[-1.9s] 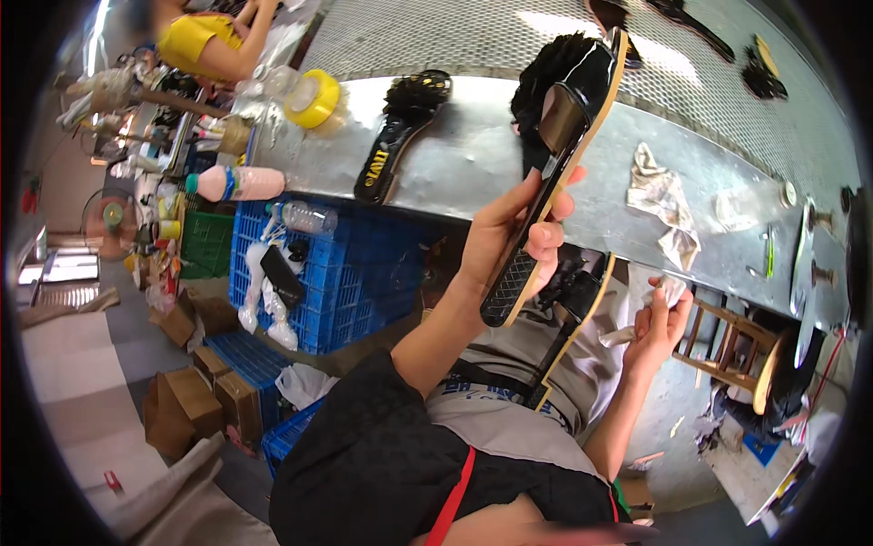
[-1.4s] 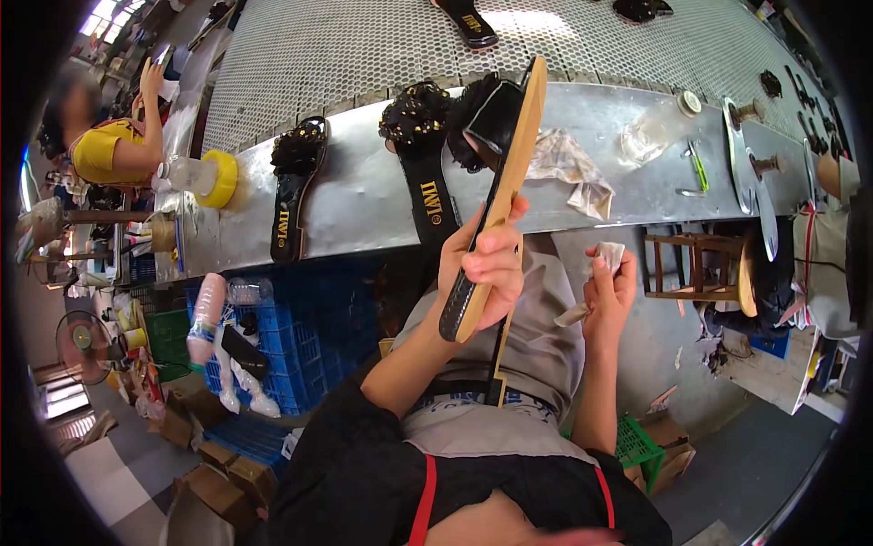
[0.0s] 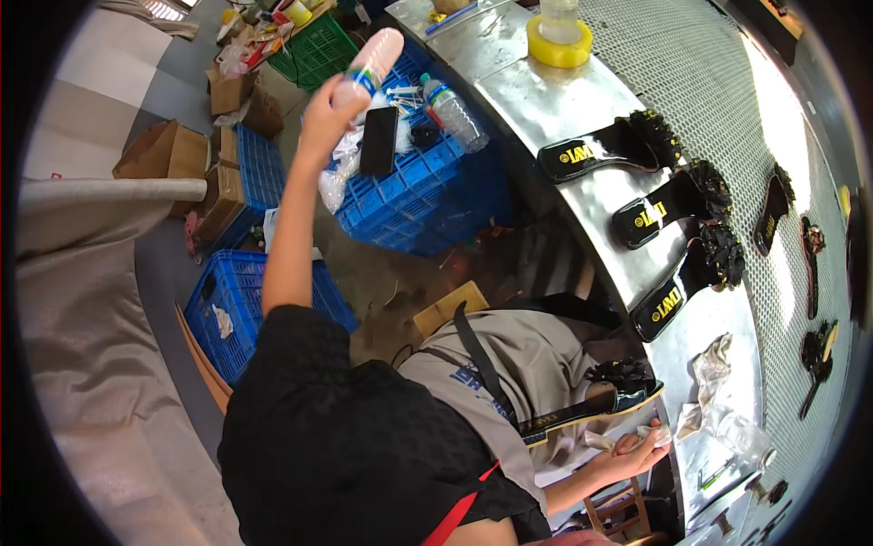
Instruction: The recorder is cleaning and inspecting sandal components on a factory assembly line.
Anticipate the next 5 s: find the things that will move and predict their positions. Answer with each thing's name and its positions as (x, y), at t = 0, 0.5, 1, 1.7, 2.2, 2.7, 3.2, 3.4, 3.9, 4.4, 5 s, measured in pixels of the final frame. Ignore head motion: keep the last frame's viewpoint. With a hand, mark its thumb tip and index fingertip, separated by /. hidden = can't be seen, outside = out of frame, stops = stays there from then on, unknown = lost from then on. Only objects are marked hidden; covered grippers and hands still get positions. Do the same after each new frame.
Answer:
black flower sandal: (595, 407) (595, 407) (595, 407) (595, 407) (595, 407) (595, 407) (605, 409) (605, 408) (603, 405) (600, 409) (615, 410)
pink bottle with green cap: (368, 68) outside outside outside outside outside stops
small white wiping cloth: (655, 435) (651, 449) (653, 454) hidden hidden (636, 444) (642, 400) (604, 413) (590, 419) (618, 404) (638, 443)
left hand: (367, 97)/(349, 77) outside outside outside outside (494, 121)/(505, 122) (599, 402)/(642, 380) (586, 407)/(642, 383) (596, 405)/(630, 385) (599, 400)/(633, 378) (607, 386)/(634, 375)
right hand: (660, 433)/(661, 432) (655, 445)/(658, 444) (654, 450)/(659, 448) (636, 453)/(641, 454) (644, 457)/(639, 459) (634, 448)/(644, 439) (621, 422)/(641, 402) (592, 431)/(608, 412) (585, 426)/(593, 413) (599, 418)/(611, 402) (623, 448)/(642, 432)

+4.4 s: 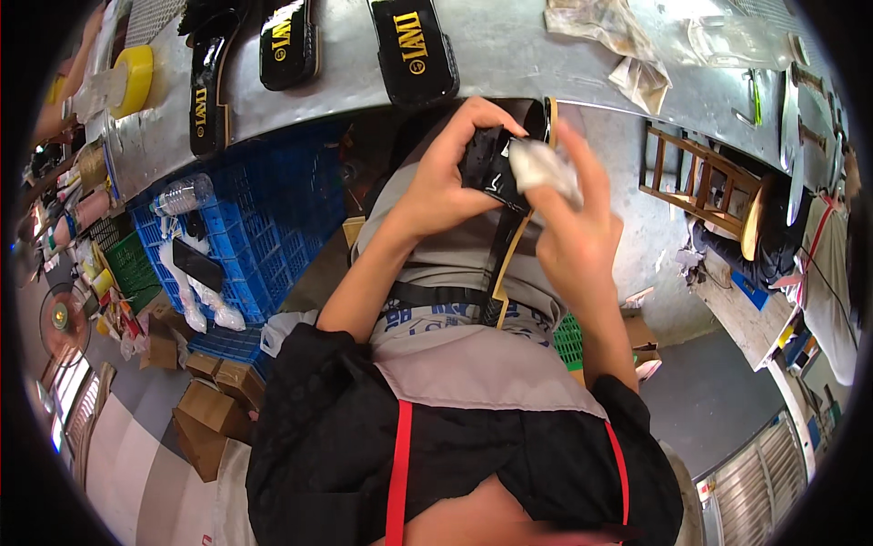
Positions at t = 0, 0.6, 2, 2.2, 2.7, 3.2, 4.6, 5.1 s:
black flower sandal: (516, 212) (517, 204) (501, 204) (499, 226) (517, 247) (520, 246) (496, 255) (499, 269)
small white wiping cloth: (540, 168) (626, 161) hidden hidden (634, 198) (576, 221) (518, 241) (518, 225)
left hand: (516, 190)/(515, 132) (479, 194)/(512, 127) (485, 102)/(527, 106) (481, 121)/(552, 117) (508, 106)/(513, 139) (508, 111)/(494, 147) (470, 136)/(457, 165) (465, 145)/(457, 182)
right hand: (544, 201)/(526, 182) (618, 184)/(617, 147) unknown

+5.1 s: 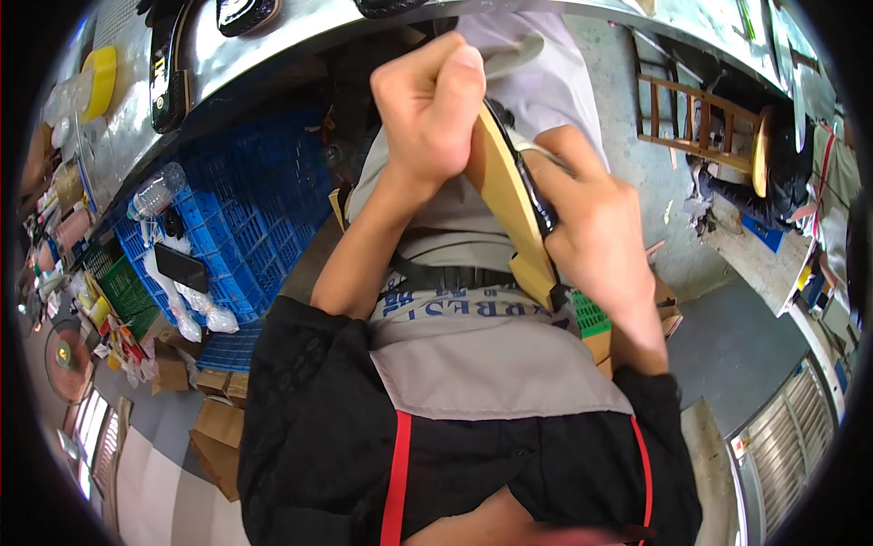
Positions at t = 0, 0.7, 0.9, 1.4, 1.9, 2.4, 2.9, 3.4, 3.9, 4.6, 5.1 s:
black flower sandal: (513, 194) (489, 183) (484, 160) (482, 157) (488, 176) (487, 173) (488, 173) (493, 156) (472, 149) (470, 159) (489, 155)
small white wiping cloth: (525, 145) (534, 215) (509, 186) (513, 198) (618, 262) (611, 198) (538, 184) (522, 193) hidden hidden hidden
left hand: (448, 46)/(445, 99) (428, 62)/(433, 112) (428, 64)/(432, 111) (427, 43)/(436, 89) (433, 35)/(443, 78) (425, 34)/(439, 77) (429, 38)/(445, 75) (440, 30)/(456, 65) (421, 44)/(438, 68) (421, 45)/(438, 66) (428, 30)/(446, 56)
right hand: (555, 206)/(528, 172) (547, 249)/(527, 217) (528, 247)/(518, 219) (538, 246)/(514, 217) (636, 276)/(609, 279) (623, 210)/(620, 211) (539, 196)/(528, 191) (524, 205)/(511, 196) unknown

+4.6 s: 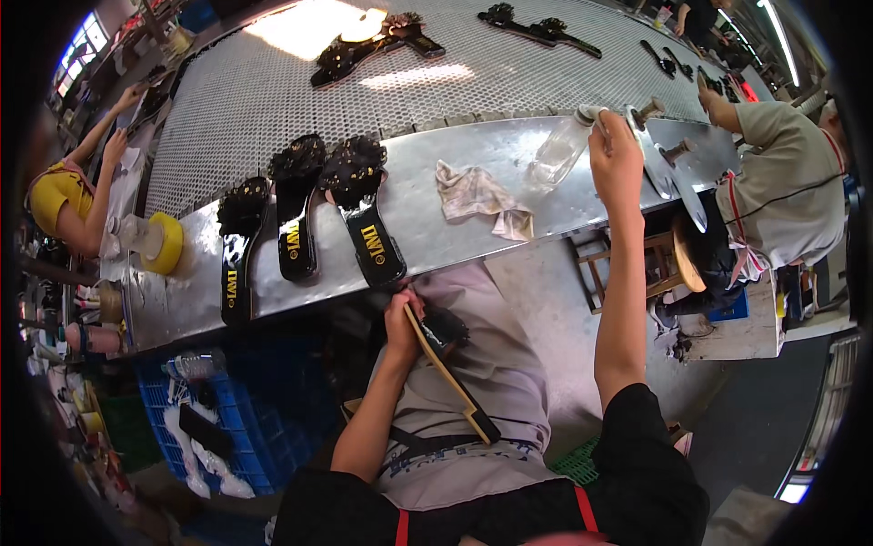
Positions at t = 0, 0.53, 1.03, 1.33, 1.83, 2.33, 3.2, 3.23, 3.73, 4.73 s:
small white wiping cloth: (600, 120) hidden hidden hidden (482, 337) (475, 393) (470, 392) (477, 395) (465, 371) (463, 378)
clear bottle with white cap: (559, 152) (585, 130) (581, 122) (558, 141) stops
right hand: (599, 131)/(600, 117) (618, 108)/(632, 115) (596, 88)/(613, 90) (570, 100)/(599, 90) (499, 346)/(484, 330) (489, 404)/(471, 392) (485, 401)/(470, 384) (490, 405)/(475, 388) (485, 402)/(469, 378) (492, 410)/(470, 389)

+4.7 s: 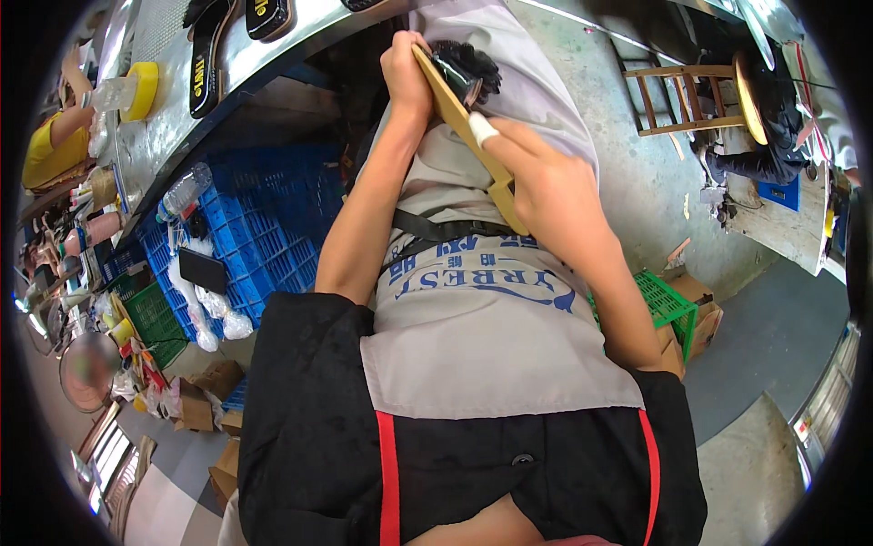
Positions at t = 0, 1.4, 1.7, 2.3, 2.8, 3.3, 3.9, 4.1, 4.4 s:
black flower sandal: (464, 126) (466, 121) (460, 124) (462, 128) (459, 137) (464, 138) (461, 144) (466, 141) (464, 137)
small white wiping cloth: (483, 130) (488, 75) (548, 148) (539, 141) (498, 117) (452, 87) outside hidden hidden
left hand: (409, 34)/(426, 53) (400, 13)/(419, 53) (390, 16)/(413, 56) (397, 24)/(415, 58) (398, 27)/(414, 57) (404, 29)/(423, 61) (405, 47)/(412, 74) (409, 42)/(416, 70) (406, 40)/(416, 65)
right hand: (523, 179)/(492, 143) (511, 120)/(485, 94) (571, 176)/(533, 145) (547, 149)/(545, 153) (505, 125)/(491, 125) (473, 109)/(450, 89) outside unknown

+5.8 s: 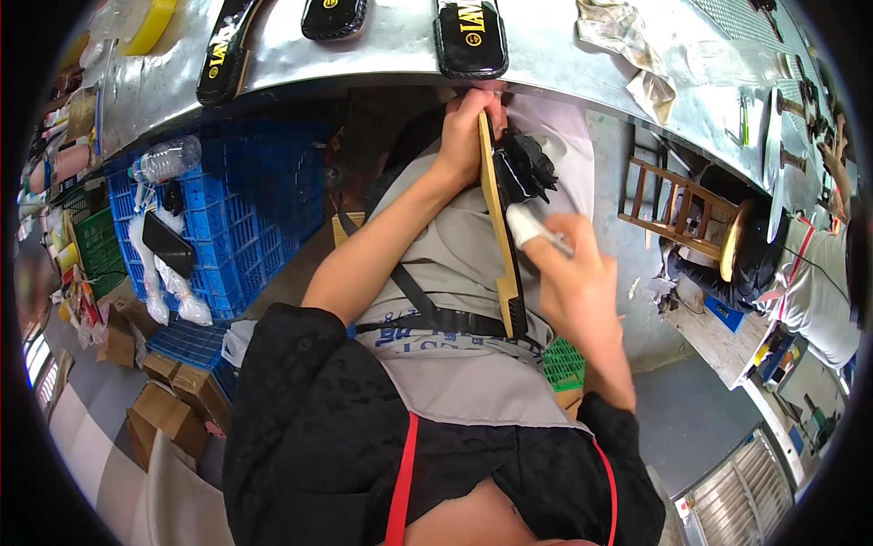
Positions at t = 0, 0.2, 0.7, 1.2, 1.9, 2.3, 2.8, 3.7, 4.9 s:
black flower sandal: (505, 218) (497, 221) (502, 215) (523, 216) (528, 215) (524, 220) (498, 216) (466, 233) hidden
small white wiping cloth: (527, 225) (526, 214) (511, 236) (532, 201) (539, 174) (547, 247) (572, 229) (562, 312) (594, 242)
left hand: (486, 92)/(493, 122) (480, 85)/(481, 120) (488, 92)/(492, 117) (491, 85)/(508, 115) (492, 88)/(511, 114) (495, 88)/(504, 122) (474, 76)/(477, 108) (457, 82)/(456, 117) unknown
right hand: (544, 253)/(521, 229) (541, 238)/(518, 219) (539, 247)/(506, 233) (549, 228)/(520, 214) (571, 204)/(533, 183) (560, 265)/(533, 246) (571, 250)/(560, 224) (561, 314)/(547, 320) (610, 260)/(602, 251)

